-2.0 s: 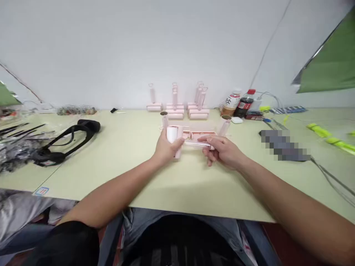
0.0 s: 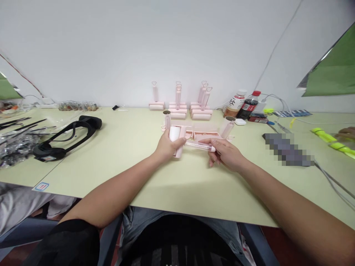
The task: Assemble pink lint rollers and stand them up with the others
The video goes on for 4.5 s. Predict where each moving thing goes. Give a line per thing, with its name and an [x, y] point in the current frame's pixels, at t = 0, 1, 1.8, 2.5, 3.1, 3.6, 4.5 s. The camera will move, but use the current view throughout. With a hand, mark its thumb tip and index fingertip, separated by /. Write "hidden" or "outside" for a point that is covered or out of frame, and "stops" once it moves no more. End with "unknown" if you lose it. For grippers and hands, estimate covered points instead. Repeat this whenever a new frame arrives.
pink lint roller: [182, 142] [182, 142] [184, 123] [188, 130] [195, 137] [196, 141] [196, 143]
translucent pink roller cover: [205, 128] [205, 128] [205, 128] [210, 129] [214, 125] [207, 135] [201, 139]
left hand: [185, 138]/[179, 132] [185, 138]/[179, 132] [191, 138]/[196, 138] [183, 137]/[181, 142] [188, 143]/[184, 149] [190, 145]/[185, 152] [190, 147]/[186, 153]
right hand: [209, 139]/[197, 142] [209, 138]/[198, 145] [199, 151]/[192, 153] [209, 145]/[205, 137] [221, 129]/[217, 125] [211, 136]/[210, 129] [201, 145]/[199, 131]

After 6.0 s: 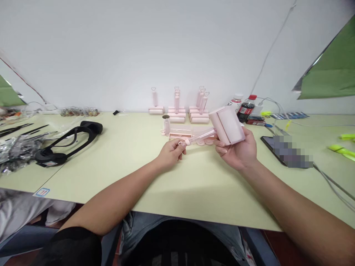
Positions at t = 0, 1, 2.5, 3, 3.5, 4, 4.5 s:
pink lint roller: [221, 129] [222, 125] [157, 105] stops
white adhesive paper roll: [166, 123] [166, 123] [166, 123] [166, 123] [166, 123] [207, 120] [211, 141]
left hand: [187, 142]/[187, 147] [182, 135]/[182, 145] [152, 94]/[150, 94] [151, 94]/[147, 89] [170, 124]/[164, 120] [194, 116]/[187, 119] [191, 154]/[189, 143]
right hand: [239, 124]/[221, 127] [243, 123]/[218, 126] [201, 164]/[191, 158] [199, 168]/[190, 160] [196, 168]/[188, 160] [204, 149]/[195, 142] [208, 139]/[205, 142]

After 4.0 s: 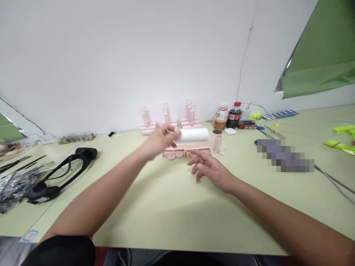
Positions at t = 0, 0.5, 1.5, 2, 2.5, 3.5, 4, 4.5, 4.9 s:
white adhesive paper roll: [193, 136] [203, 154] [195, 165] [194, 168] [195, 173] [198, 171] [197, 158] [196, 161] [196, 162]
round pink end cap: [171, 156] [175, 159] [182, 164] [182, 162] [184, 163] [191, 155] hidden hidden hidden
round pink end cap: [179, 154] hidden hidden hidden hidden [171, 160] [178, 159] [180, 160] [182, 161]
left hand: [181, 132]/[177, 135] [188, 168]/[186, 157] [183, 167]/[184, 166] [183, 163]/[184, 158] [184, 165]/[186, 159] [173, 168]/[175, 165] [179, 164]/[178, 156] [182, 165]/[181, 156] [184, 168]/[183, 155]
right hand: [196, 164]/[188, 156] [200, 152]/[199, 155] [195, 173]/[190, 163] [193, 176]/[188, 166] [191, 177]/[189, 171] [194, 167]/[192, 149] [203, 153]/[207, 148] [201, 157]/[199, 154] [202, 158]/[199, 154]

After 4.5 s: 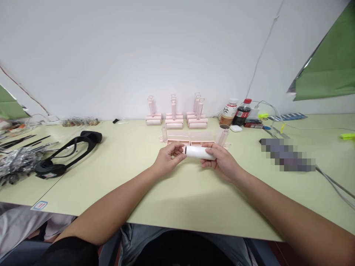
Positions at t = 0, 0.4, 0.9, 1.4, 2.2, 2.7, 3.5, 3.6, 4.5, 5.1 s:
white adhesive paper roll: [200, 152] [201, 153] [200, 153] [203, 150] [201, 150] [197, 155] [195, 160] [195, 160] [196, 172] [192, 176]
pink roller frame: [178, 142] [178, 142] [178, 142] [178, 142] [178, 147] [178, 150] [188, 148] [188, 148] [193, 164] [189, 164]
round pink end cap: [184, 151] [186, 151] [186, 153] [189, 147] [187, 149] [186, 160] [185, 170] [185, 170] hidden hidden
left hand: [186, 156]/[185, 147] [188, 158]/[187, 147] [188, 159]/[188, 147] [185, 160]/[191, 146] [170, 149]/[168, 156] [175, 159]/[178, 151] [186, 152]/[184, 141] [186, 151]/[184, 141] [194, 168]/[203, 155] [198, 168]/[201, 158]
right hand: [205, 150]/[203, 146] [206, 150]/[203, 146] [205, 150]/[202, 147] [208, 146]/[203, 144] [206, 146]/[208, 143] [201, 149]/[203, 147] [196, 154]/[198, 150] [198, 151]/[197, 149] [197, 154]/[186, 164] [196, 154]/[185, 167]

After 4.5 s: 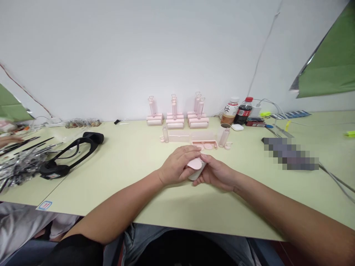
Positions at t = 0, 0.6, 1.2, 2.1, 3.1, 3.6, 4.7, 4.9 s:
pink roller frame: [194, 164] [190, 163] [190, 175] [189, 177] [185, 174] [185, 175] stops
left hand: [195, 168]/[204, 154] [199, 168]/[202, 157] [200, 166]/[203, 157] [198, 169]/[202, 161] [182, 147]/[194, 152] [183, 147]/[194, 154] [184, 150]/[195, 157] [185, 151]/[196, 156]
right hand: [198, 154]/[187, 164] [197, 154]/[186, 167] [198, 151]/[187, 166] [193, 158]/[186, 172] stops

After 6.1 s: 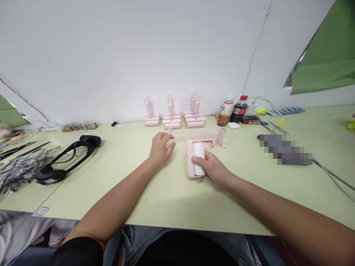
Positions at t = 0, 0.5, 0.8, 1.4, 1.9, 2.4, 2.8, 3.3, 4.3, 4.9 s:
white adhesive paper roll: [199, 159] [211, 149] [208, 151] [204, 154] [202, 158] [202, 158] [202, 159] [204, 155] [223, 156] [237, 151]
pink roller frame: [190, 160] [201, 150] [200, 152] [197, 156] [195, 160] [195, 160] [195, 161] [194, 160] [212, 160] [224, 156]
translucent pink roller handle: [169, 134] [188, 151] [188, 153] [186, 156] [184, 160] [184, 160] [184, 162] [186, 162] [195, 160] [203, 155]
small pink handle cap with loop: [159, 140] [159, 140] [159, 140] [159, 140] [159, 140] [159, 140] [159, 140] [159, 140] [161, 139] [183, 155]
left hand: [173, 143]/[173, 139] [184, 159]/[187, 149] [185, 159]/[189, 150] [185, 160]/[188, 154] [185, 162]/[188, 158] [186, 163]/[189, 158] [187, 164]/[191, 160] [191, 162]/[189, 157] [162, 142]/[164, 137] [186, 155]/[182, 150]
right hand: [190, 157]/[192, 157] [203, 144]/[201, 148] [201, 147]/[199, 149] [197, 151]/[197, 153] [194, 155]/[195, 156] [194, 156]/[195, 157] [193, 156]/[194, 156] [207, 145]/[184, 159] [192, 161]/[186, 157] [198, 152]/[195, 151]

